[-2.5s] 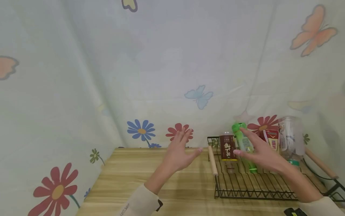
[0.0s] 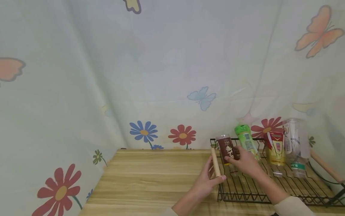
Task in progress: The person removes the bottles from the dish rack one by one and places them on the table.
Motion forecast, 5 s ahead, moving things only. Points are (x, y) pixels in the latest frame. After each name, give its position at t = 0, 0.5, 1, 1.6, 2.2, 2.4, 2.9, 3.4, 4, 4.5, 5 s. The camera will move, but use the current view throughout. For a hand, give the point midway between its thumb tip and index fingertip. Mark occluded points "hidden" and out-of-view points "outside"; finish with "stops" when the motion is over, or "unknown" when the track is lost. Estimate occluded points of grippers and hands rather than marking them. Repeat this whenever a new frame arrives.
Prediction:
brown-labeled plastic bottle: (227, 151) (227, 152) (227, 152) (227, 152) (226, 152) (227, 152) (226, 146) (217, 147) (212, 156) (210, 158) (208, 159)
left hand: (213, 163) (214, 163) (213, 162) (213, 162) (213, 163) (213, 163) (205, 157) (199, 147) (205, 155) (205, 157) (201, 157)
right hand: (225, 151) (224, 153) (224, 154) (223, 154) (222, 154) (223, 153) (222, 147) (216, 148) (211, 155) (208, 158) (205, 158)

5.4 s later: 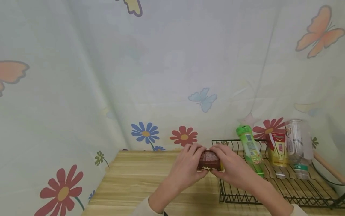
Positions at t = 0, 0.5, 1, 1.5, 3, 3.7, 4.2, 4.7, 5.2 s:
brown-labeled plastic bottle: (209, 160) (208, 159) (207, 159) (198, 153) (149, 134) (133, 137) (129, 144) (130, 153) (130, 155)
left hand: (202, 158) (202, 158) (201, 158) (194, 153) (147, 134) (131, 138) (126, 144) (127, 152) (128, 155)
right hand: (206, 160) (205, 160) (204, 159) (206, 153) (238, 133) (243, 139) (244, 143) (245, 144) (245, 146)

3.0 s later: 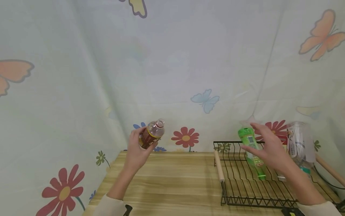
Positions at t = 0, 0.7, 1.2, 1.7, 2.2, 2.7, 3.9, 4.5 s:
brown-labeled plastic bottle: (151, 134) (135, 137) (130, 145) (131, 153) (131, 156) stops
left hand: (150, 135) (133, 138) (128, 144) (129, 152) (129, 155) stops
right hand: (241, 134) (245, 140) (246, 145) (247, 146) (247, 148) (246, 150) (249, 154) (249, 155)

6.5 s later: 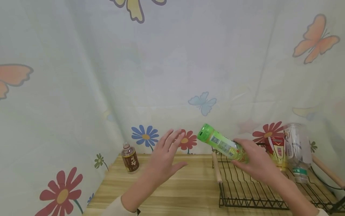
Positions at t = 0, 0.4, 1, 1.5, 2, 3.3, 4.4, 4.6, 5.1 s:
green plastic bottle: (224, 145) (212, 158) (209, 160) (209, 161) (210, 163) (207, 163) (179, 146) (172, 143) (153, 137)
left hand: (182, 148) (195, 153) (197, 159) (199, 160) (200, 163) (199, 163) (171, 147) (165, 144) (150, 139)
right hand: (227, 150) (217, 158) (211, 161) (210, 160) (210, 162) (208, 161) (237, 142) (244, 141) (254, 139)

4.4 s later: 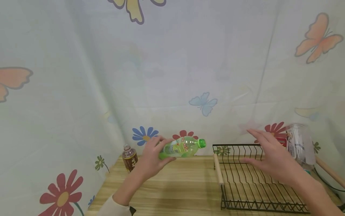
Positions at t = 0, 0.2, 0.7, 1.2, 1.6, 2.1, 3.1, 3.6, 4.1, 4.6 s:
green plastic bottle: (180, 148) (172, 145) (150, 138) (141, 140) (144, 147) (145, 154) (146, 157) stops
red and gold labeled bottle: (281, 141) (281, 141) (281, 141) (281, 141) (281, 141) (281, 141) (278, 157) (278, 157) stops
left hand: (172, 149) (166, 146) (151, 141) (144, 142) (144, 148) (144, 155) (145, 158) stops
right hand: (238, 144) (246, 142) (256, 140) (260, 143) (265, 144) (267, 147) (271, 147) (271, 150) (269, 153) (271, 156)

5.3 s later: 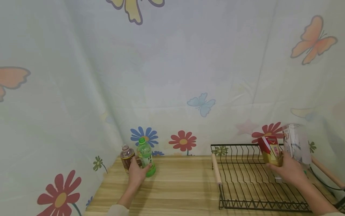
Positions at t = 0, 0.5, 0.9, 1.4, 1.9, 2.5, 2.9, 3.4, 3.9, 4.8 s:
red and gold labeled bottle: (272, 155) (269, 150) (263, 145) (246, 146) (233, 150) (215, 159) (213, 163) (212, 165) stops
left hand: (143, 159) (141, 152) (138, 143) (141, 135) (167, 138) (203, 156) (208, 163) (207, 163) stops
right hand: (268, 156) (266, 152) (259, 147) (245, 149) (232, 151) (217, 160) (211, 163) (210, 164) stops

